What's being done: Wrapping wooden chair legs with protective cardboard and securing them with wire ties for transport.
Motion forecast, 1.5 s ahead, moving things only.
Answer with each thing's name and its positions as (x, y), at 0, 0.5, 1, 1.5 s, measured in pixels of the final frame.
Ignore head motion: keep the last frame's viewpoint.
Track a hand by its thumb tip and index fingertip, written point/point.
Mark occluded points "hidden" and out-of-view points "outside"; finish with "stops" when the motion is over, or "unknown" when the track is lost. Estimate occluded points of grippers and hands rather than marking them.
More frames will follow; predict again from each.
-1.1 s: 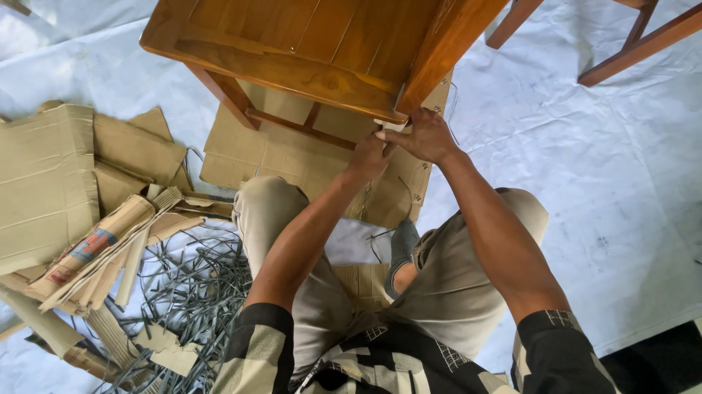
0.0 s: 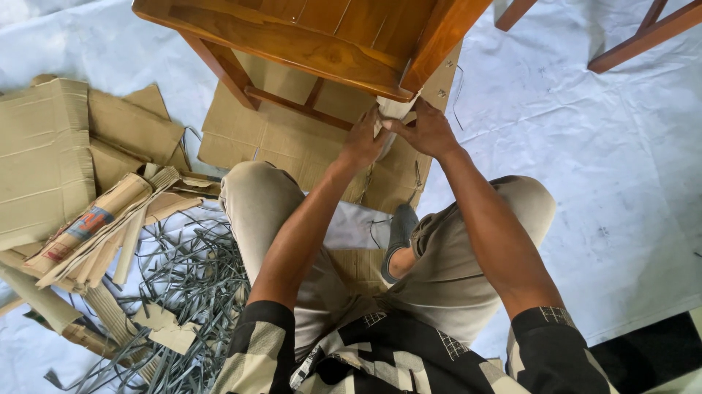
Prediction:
pale cardboard leg wrap: (394, 111) (391, 122) stops
left hand: (388, 126)/(379, 103) (383, 151)/(364, 120) (377, 163)/(366, 160) (375, 169)/(364, 168)
right hand: (384, 120)/(408, 106) (399, 154)/(410, 142) (395, 200)/(404, 193) (405, 203)/(408, 196)

